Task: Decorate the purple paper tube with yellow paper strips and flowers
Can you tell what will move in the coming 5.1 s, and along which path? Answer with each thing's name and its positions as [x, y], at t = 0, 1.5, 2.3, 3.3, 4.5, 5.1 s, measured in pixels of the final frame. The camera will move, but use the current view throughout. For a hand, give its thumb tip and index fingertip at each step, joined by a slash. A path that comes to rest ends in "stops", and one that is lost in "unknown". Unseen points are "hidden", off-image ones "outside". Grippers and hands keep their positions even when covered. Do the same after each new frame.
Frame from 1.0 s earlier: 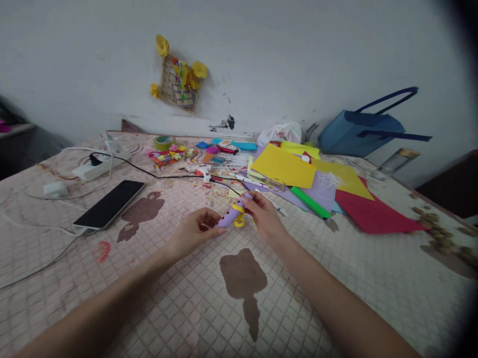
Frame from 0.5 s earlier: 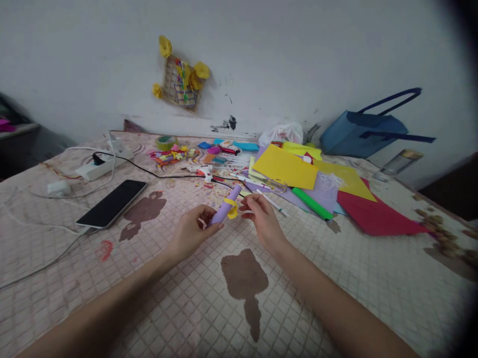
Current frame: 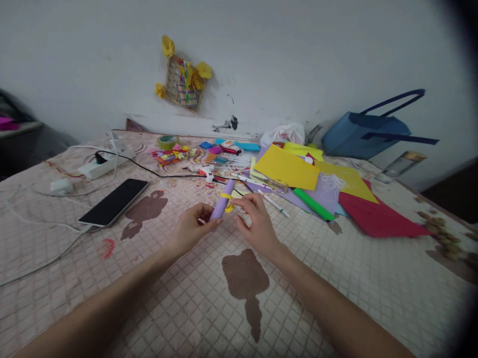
purple paper tube with yellow strip: [223, 201] [222, 201] [238, 214] [225, 204] stops
left hand: [221, 220]/[217, 215] [213, 209]/[219, 209] [230, 230]/[226, 226] [220, 214]/[223, 219] [223, 222]/[224, 217] [226, 224]/[225, 222]
right hand: [240, 217]/[230, 204] [243, 228]/[236, 238] [249, 200]/[247, 204] [236, 218]/[233, 212] [231, 222]/[233, 224] [227, 225]/[231, 227]

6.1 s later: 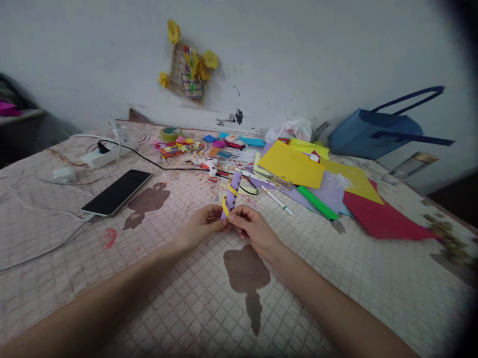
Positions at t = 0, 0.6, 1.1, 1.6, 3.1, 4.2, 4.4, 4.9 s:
purple paper tube with yellow strip: [231, 196] [232, 200] [232, 198] [234, 196] [227, 192] [163, 160] [164, 161] [170, 162]
white hot glue gun: [211, 167] [211, 167] [211, 167] [211, 167] [211, 167] [212, 152] [203, 158] [208, 173]
left hand: [231, 222]/[231, 215] [225, 217]/[227, 213] [224, 216]/[227, 214] [227, 217]/[229, 214] [222, 213]/[221, 211] [164, 180]/[165, 181] [165, 180]/[166, 180] [169, 184]/[172, 183]
right hand: [230, 216]/[231, 220] [231, 215]/[234, 216] [230, 216]/[234, 217] [230, 217]/[236, 214] [239, 208]/[235, 213] [216, 158]/[220, 160] [212, 174]/[218, 180] [212, 190]/[222, 196]

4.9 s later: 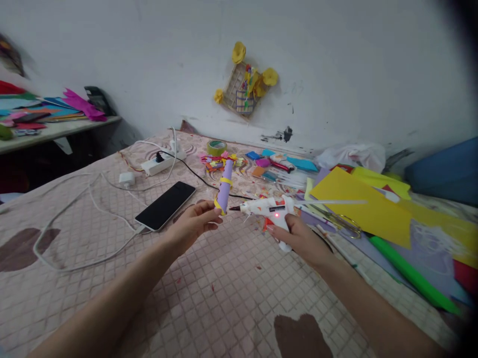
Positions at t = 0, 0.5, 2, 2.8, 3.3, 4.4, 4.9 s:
white hot glue gun: [272, 210] [270, 213] [270, 215] [270, 218] [270, 219] [252, 176] [254, 179]
right hand: [268, 226]/[278, 235] [267, 230]/[276, 239] [268, 230]/[273, 238] [266, 231]/[260, 226] [266, 231]/[262, 231] [249, 188]/[253, 184] [250, 213]/[248, 210]

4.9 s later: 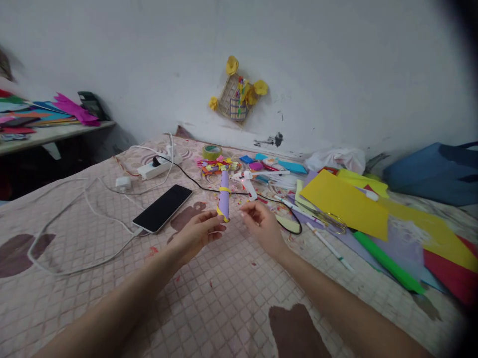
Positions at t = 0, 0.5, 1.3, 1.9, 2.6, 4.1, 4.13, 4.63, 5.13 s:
purple paper tube with yellow strip: [224, 195] [227, 197] [230, 198] [231, 199] [228, 194] [201, 222] stops
white hot glue gun: [246, 180] [246, 180] [246, 180] [246, 180] [246, 180] [246, 180] [246, 180] [254, 177] [272, 172]
left hand: [224, 217]/[224, 216] [228, 221]/[228, 219] [229, 223]/[230, 220] [230, 224]/[232, 221] [227, 221]/[227, 218] [249, 222]/[239, 236] [249, 223]/[239, 237] [237, 205]/[236, 205] unknown
right hand: [244, 212]/[243, 210] [235, 227]/[236, 227] [238, 224]/[240, 228] [239, 223]/[243, 222] [242, 222]/[242, 223] [271, 193]/[265, 196] [266, 192]/[263, 193] [253, 189]/[255, 190] [268, 191]/[267, 191]

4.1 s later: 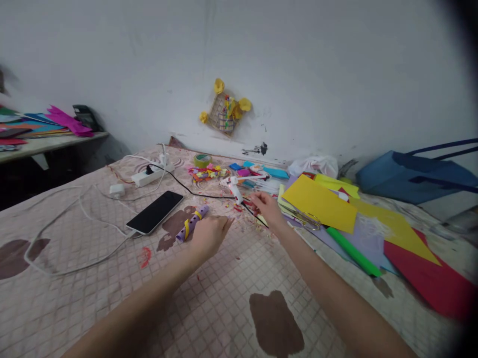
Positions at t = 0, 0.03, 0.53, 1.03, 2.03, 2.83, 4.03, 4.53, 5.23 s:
white hot glue gun: [235, 188] [235, 188] [237, 181] [251, 175] [260, 183] [269, 186] [243, 202] [239, 204] [239, 204]
left hand: [232, 220]/[224, 234] [232, 221]/[223, 235] [222, 206]/[221, 206] unknown
right hand: [251, 195]/[248, 198] [247, 194]/[246, 196] [237, 192]/[240, 194] [248, 193]/[248, 194] [253, 204]/[253, 202] [258, 202]/[261, 199] [249, 215]/[247, 207] stops

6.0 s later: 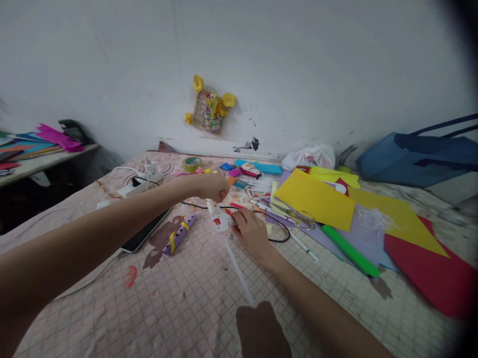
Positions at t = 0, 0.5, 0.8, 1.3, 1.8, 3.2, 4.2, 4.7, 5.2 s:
white hot glue gun: [219, 216] [230, 208] [241, 188] [235, 187] [222, 187] [222, 193] stops
left hand: [215, 198]/[217, 204] [208, 207]/[207, 210] [216, 203]/[213, 208] [218, 215]/[218, 219] [225, 231]/[228, 228] [228, 233]/[232, 228] [214, 227]/[216, 222] [217, 232]/[217, 231] [231, 241]/[224, 258]
right hand: [235, 225]/[231, 217] [239, 218]/[238, 210] [241, 201]/[245, 200] [236, 199]/[239, 199] [226, 197]/[229, 193] [232, 226]/[234, 233] [243, 213]/[240, 223] [235, 219]/[239, 228] [247, 252]/[250, 262]

